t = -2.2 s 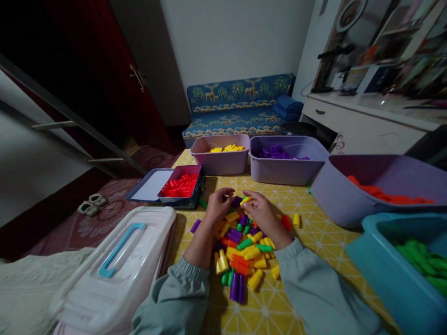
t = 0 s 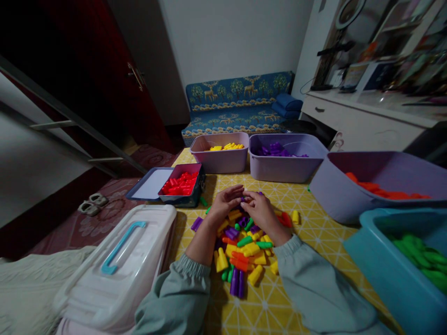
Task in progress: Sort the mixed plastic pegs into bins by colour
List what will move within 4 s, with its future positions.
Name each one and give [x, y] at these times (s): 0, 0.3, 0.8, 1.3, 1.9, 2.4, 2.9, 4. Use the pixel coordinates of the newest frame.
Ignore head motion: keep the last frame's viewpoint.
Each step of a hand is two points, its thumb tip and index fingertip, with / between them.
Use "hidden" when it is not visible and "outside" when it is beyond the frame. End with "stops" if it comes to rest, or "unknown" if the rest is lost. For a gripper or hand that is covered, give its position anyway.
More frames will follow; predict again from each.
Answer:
handful of purple pegs: [244, 199] [248, 195] [258, 195] hidden hidden hidden hidden hidden
left hand: [245, 200]/[243, 187] [239, 191]/[239, 186] [241, 196]/[242, 190] [242, 197]/[242, 191] [242, 198]/[243, 191] [237, 206]/[240, 201] [237, 208]/[238, 206] [235, 191]/[239, 188]
right hand: [242, 203]/[239, 195] [249, 198]/[248, 194] [263, 195]/[256, 190] [268, 176]/[265, 170] [250, 203]/[244, 197] [249, 201]/[244, 196] [251, 197]/[246, 193] [248, 193]/[249, 191]

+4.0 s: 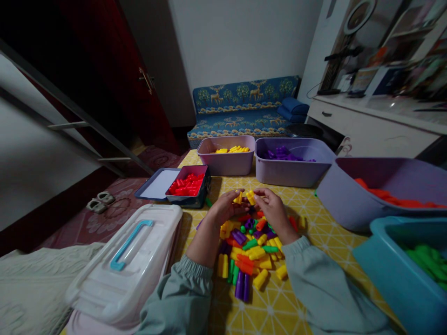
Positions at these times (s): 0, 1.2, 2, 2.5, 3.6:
left hand: [241, 193]/[245, 191] [233, 141]/[233, 136] [231, 211]/[235, 207] [225, 294]/[223, 231] [248, 220]/[248, 206]

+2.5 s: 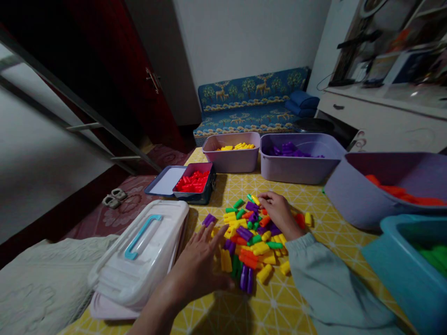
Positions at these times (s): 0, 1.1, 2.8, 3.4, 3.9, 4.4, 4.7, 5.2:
handful of orange pegs: hidden hidden hidden [270, 211] [269, 211] [268, 202] [263, 194] [258, 191]
left hand: [229, 286]/[227, 227] [252, 216]/[253, 203] [247, 207]/[249, 198] [245, 208]/[249, 198] [240, 210]/[248, 198] [240, 211]/[249, 204] [248, 206]/[250, 199] [248, 202]/[248, 202]

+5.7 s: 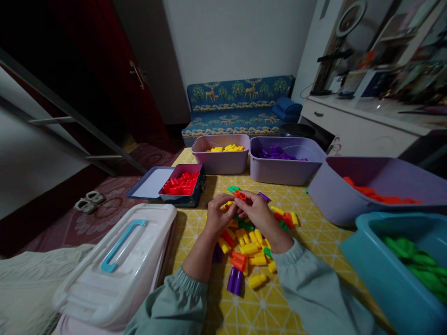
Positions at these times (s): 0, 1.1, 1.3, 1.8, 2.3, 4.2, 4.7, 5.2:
handful of green pegs: hidden [237, 213] [235, 207] [231, 201] [239, 202] hidden hidden hidden
handful of purple pegs: hidden hidden hidden hidden hidden [247, 206] [244, 201] [242, 196]
left hand: [237, 203]/[238, 202] [243, 218]/[246, 209] [242, 209]/[242, 203] [229, 195]/[234, 198] [229, 196]/[232, 194] [240, 204]/[242, 201] [249, 216]/[254, 204] [236, 200]/[233, 197]
right hand: [233, 200]/[233, 196] [343, 167]/[332, 165] [280, 174]/[274, 173] [244, 216]/[241, 213] [233, 207]/[229, 196] unknown

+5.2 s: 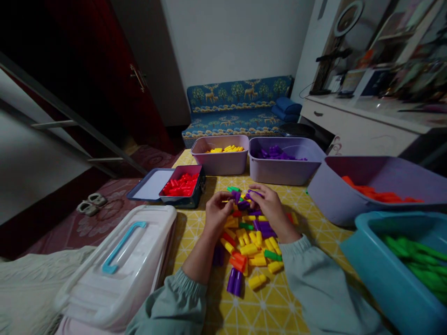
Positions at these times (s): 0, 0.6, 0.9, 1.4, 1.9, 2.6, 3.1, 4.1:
handful of purple pegs: [241, 196] [237, 194] [240, 200] [260, 203] hidden hidden hidden hidden
right hand: [250, 192]/[249, 187] [236, 199]/[235, 199] [240, 206]/[243, 211] [251, 209]/[248, 203] [265, 177]/[265, 176] [243, 202]/[242, 197] [252, 195]/[251, 195] [251, 204]/[246, 202]

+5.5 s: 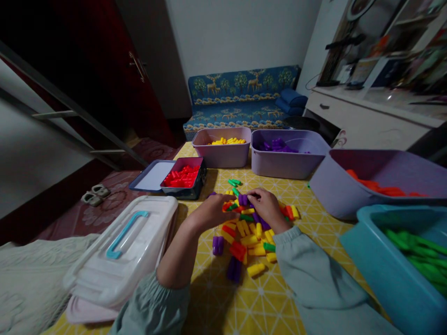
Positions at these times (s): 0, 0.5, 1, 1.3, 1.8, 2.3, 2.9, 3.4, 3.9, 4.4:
handful of green pegs: [235, 184] [235, 184] [238, 183] [244, 190] [249, 188] [250, 191] [268, 178] [291, 162] hidden hidden
left hand: [240, 216]/[240, 201] [256, 271]/[249, 217] [243, 185]/[242, 175] [238, 194]/[244, 186] [250, 191]/[249, 192] [253, 193]/[249, 195] [250, 187]/[244, 190] [246, 185]/[247, 189] [248, 190]/[250, 189] [249, 197]/[256, 191]
right hand: [250, 196]/[247, 196] [250, 196]/[247, 196] [252, 193]/[249, 195] [252, 194]/[249, 195] [257, 192]/[254, 187] [252, 197]/[244, 187] [248, 195]/[245, 195] [284, 168]/[283, 165] unknown

